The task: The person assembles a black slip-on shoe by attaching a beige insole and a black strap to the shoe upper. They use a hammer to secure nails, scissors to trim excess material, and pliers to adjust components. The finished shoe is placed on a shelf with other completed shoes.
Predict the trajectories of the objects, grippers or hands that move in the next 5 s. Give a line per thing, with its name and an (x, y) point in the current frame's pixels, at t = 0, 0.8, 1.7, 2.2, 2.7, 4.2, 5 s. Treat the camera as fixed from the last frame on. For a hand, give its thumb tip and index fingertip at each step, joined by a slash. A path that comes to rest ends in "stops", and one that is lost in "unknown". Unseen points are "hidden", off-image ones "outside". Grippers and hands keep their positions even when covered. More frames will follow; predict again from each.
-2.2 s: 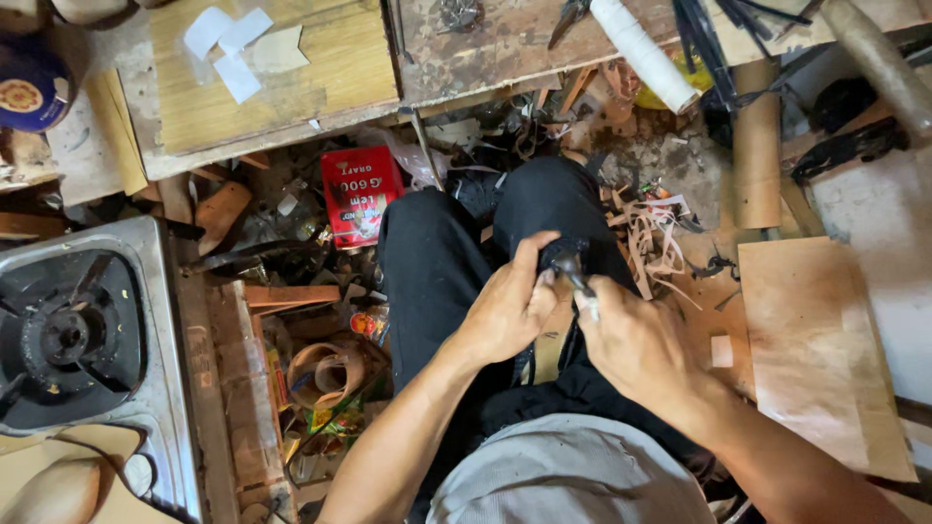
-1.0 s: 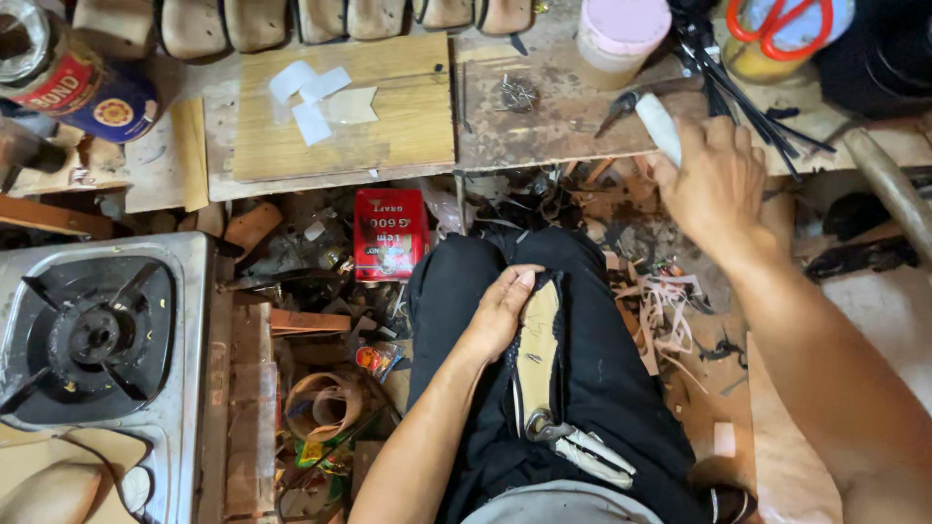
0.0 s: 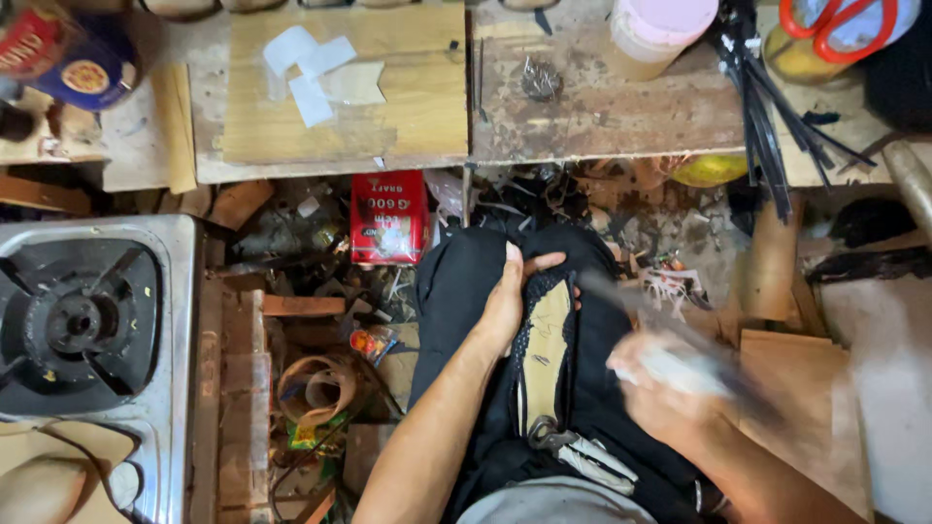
black shoe with beige insole: (545, 349) (548, 347) (545, 346) (526, 359) (511, 359) (570, 360) (556, 364)
pliers with white-wrapped handles: (581, 453) (581, 453) (581, 453) (581, 453) (561, 456) (647, 410) (623, 403)
hammer with white-wrapped handle: (681, 364) (651, 366) (619, 308) (683, 119) (699, 130) stops
left hand: (512, 248)/(566, 259) (502, 244)/(556, 242) (504, 241)/(555, 242) (540, 282)/(527, 271) (517, 316)/(507, 265) (577, 374)/(573, 322) (566, 375)/(561, 320)
right hand: (610, 359)/(623, 344) (615, 355)/(612, 348) (612, 327)/(627, 299) (677, 146)/(691, 99) (553, 453)/(553, 431) (626, 405)/(629, 414) (600, 389)/(594, 347)

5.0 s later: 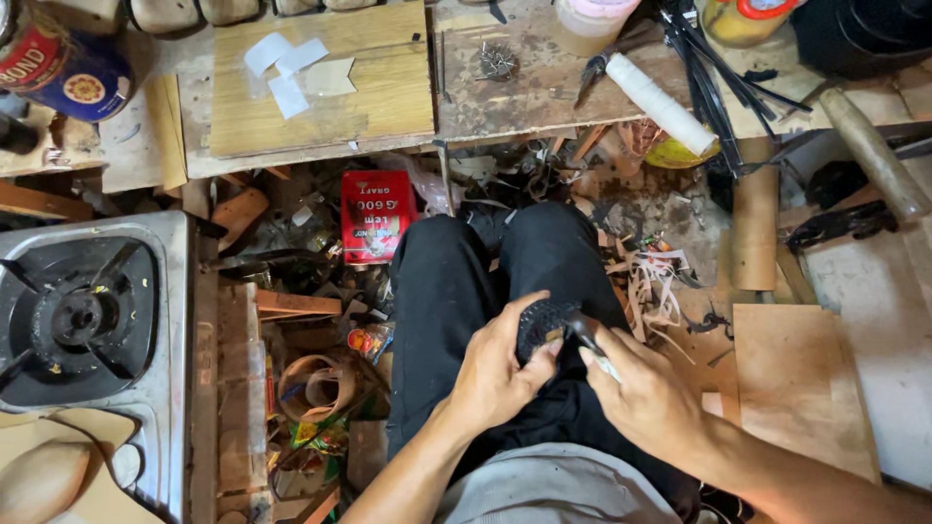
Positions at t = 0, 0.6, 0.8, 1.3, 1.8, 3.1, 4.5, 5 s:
black shoe with beige insole: (542, 338) (505, 278) (499, 281) (503, 292) (507, 305) (520, 309) (514, 304) (513, 313)
pliers with white-wrapped handles: (594, 349) (559, 285) (540, 284) (521, 301) (559, 335) (571, 347) (526, 340) (550, 372)
left hand: (552, 347)/(544, 295) (487, 281)/(482, 229) (464, 286)/(473, 248) (482, 275)/(491, 247) (506, 301)/(494, 263) (517, 322)/(501, 269) (490, 318)/(487, 267) (497, 343)/(486, 286)
right hand: (587, 359)/(578, 319) (558, 290)/(530, 240) (554, 295)/(521, 243) (531, 308)/(519, 259) (554, 345)/(547, 330) (575, 357)/(554, 332) (532, 352)/(522, 303) (554, 381)/(532, 357)

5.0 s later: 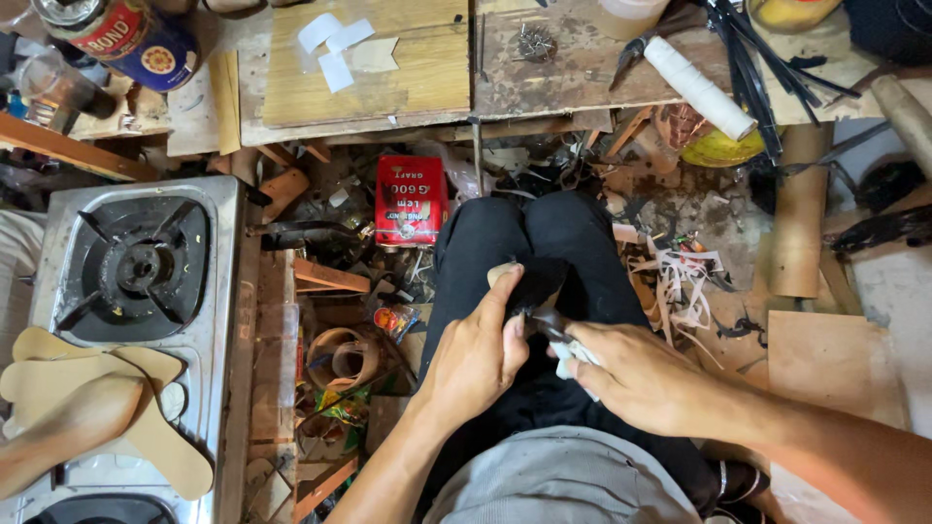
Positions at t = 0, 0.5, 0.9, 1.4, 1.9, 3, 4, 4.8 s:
black shoe with beige insole: (536, 294) (534, 293) (532, 296) (532, 297) (529, 298) (530, 298) (516, 301) (539, 307)
pliers with white-wrapped handles: (568, 346) (577, 325) (552, 333) (559, 352) (538, 350) (549, 376) (608, 368) (560, 401)
left hand: (518, 323)/(510, 266) (524, 334)/(518, 258) (511, 320)/(507, 259) (510, 335)/(506, 279) (502, 322)/(502, 283) (501, 340)/(502, 304) (470, 316)/(470, 277) (548, 232)/(532, 225)
right hand: (573, 365)/(552, 341) (578, 343)/(551, 298) (571, 346)/(555, 302) (560, 372)/(547, 341) (548, 370)/(540, 329) (548, 380)/(545, 394) (543, 349)/(536, 344) (649, 142)/(663, 116)

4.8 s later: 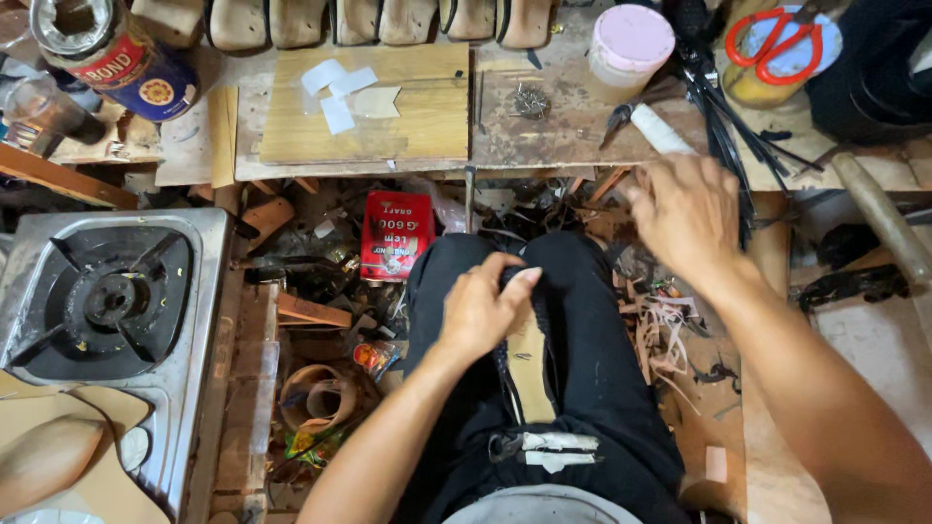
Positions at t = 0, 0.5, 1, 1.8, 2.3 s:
hammer with white-wrapped handle: (664, 137) (692, 170) (790, 368) (715, 306) (705, 300)
left hand: (535, 275)/(519, 267) (541, 274)/(547, 273) (540, 281)/(550, 281) (514, 258)/(554, 287) (509, 260)/(558, 287)
right hand: (631, 194)/(644, 171) (659, 199)/(684, 169) (716, 382)/(700, 357) (639, 331)/(646, 292) (598, 322)/(603, 298)

